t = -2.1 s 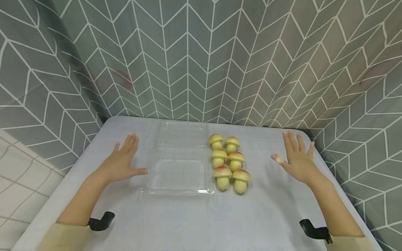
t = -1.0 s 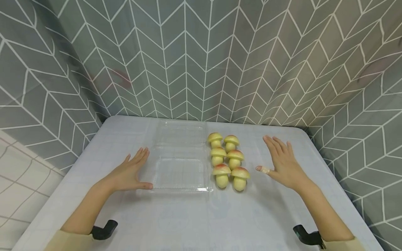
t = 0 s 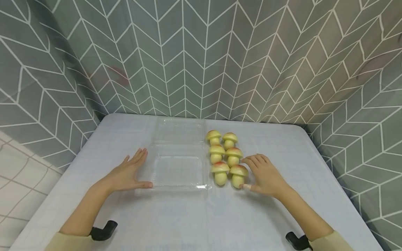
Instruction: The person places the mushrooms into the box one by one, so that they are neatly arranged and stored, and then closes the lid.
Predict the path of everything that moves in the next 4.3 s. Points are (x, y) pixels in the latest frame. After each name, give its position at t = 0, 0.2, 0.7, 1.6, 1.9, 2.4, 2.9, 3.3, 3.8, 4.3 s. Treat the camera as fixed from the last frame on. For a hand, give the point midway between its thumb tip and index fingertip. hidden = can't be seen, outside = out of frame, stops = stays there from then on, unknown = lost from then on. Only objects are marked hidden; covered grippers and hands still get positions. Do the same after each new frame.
yellow toy mushroom with red-tipped cap: (238, 176) (238, 176) (237, 178) (248, 150) (246, 144) (239, 139) (226, 134) (218, 132) (205, 130) (183, 133)
right hand: (240, 175) (238, 178) (234, 180) (247, 151) (244, 145) (237, 140) (225, 135) (216, 132) (201, 130) (179, 134)

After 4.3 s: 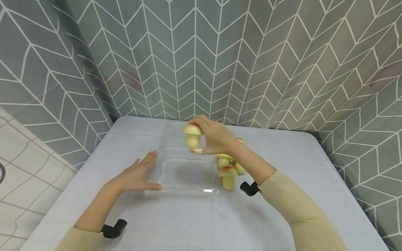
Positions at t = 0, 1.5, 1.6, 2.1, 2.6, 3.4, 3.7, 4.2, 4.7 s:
yellow toy mushroom with red-tipped cap: (193, 136) (166, 154) (166, 155) (167, 158) (170, 162) stops
right hand: (189, 137) (162, 157) (162, 158) (163, 160) (166, 164) (167, 163) (168, 164) (168, 163) (169, 156)

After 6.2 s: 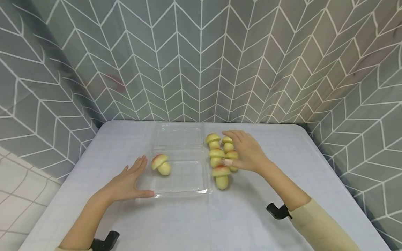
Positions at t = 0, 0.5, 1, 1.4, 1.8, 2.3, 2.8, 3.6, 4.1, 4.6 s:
yellow toy mushroom with red-tipped cap: (221, 177) (221, 177) (221, 177) (221, 177) (221, 177) (222, 180) (229, 166) (235, 155) (233, 147) (228, 141)
right hand: (222, 147) (230, 158) (222, 171) (218, 179) (218, 180) (220, 182) (228, 168) (235, 154) (232, 147) (227, 142)

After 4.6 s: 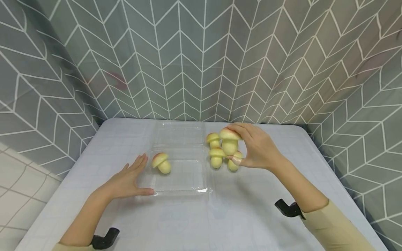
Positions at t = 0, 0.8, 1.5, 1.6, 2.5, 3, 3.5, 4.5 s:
yellow toy mushroom with red-tipped cap: (230, 141) (213, 139) (193, 139) (189, 140) (169, 147) (159, 150) (154, 158) (161, 184)
right hand: (229, 141) (212, 140) (190, 140) (187, 141) (166, 147) (156, 152) (150, 160) (160, 186)

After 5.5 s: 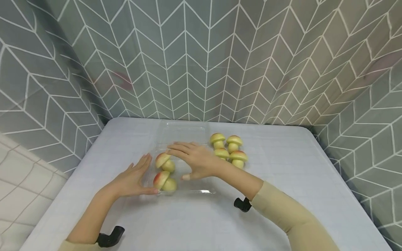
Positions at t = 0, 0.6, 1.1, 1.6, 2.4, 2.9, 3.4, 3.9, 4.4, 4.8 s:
yellow toy mushroom with red-tipped cap: (238, 160) (238, 160) (238, 160) (238, 160) (238, 160) (238, 160) (238, 160) (236, 159) (238, 158) (239, 148)
right hand: (172, 167) (190, 156) (208, 150) (223, 148) (237, 154) (237, 158) (236, 160) (236, 162) (239, 160) (239, 149)

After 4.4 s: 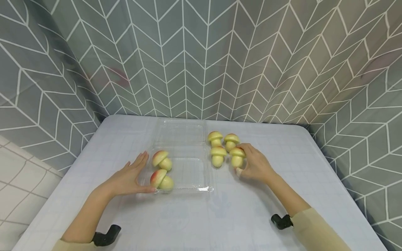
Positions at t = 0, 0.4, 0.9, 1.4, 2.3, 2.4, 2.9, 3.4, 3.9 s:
yellow toy mushroom with red-tipped cap: (237, 158) (238, 147) (234, 139) (226, 135) (206, 134) (204, 135) (191, 139) (181, 151) (180, 159)
right hand: (236, 158) (237, 148) (233, 140) (226, 135) (205, 134) (202, 134) (189, 139) (179, 152) (177, 160)

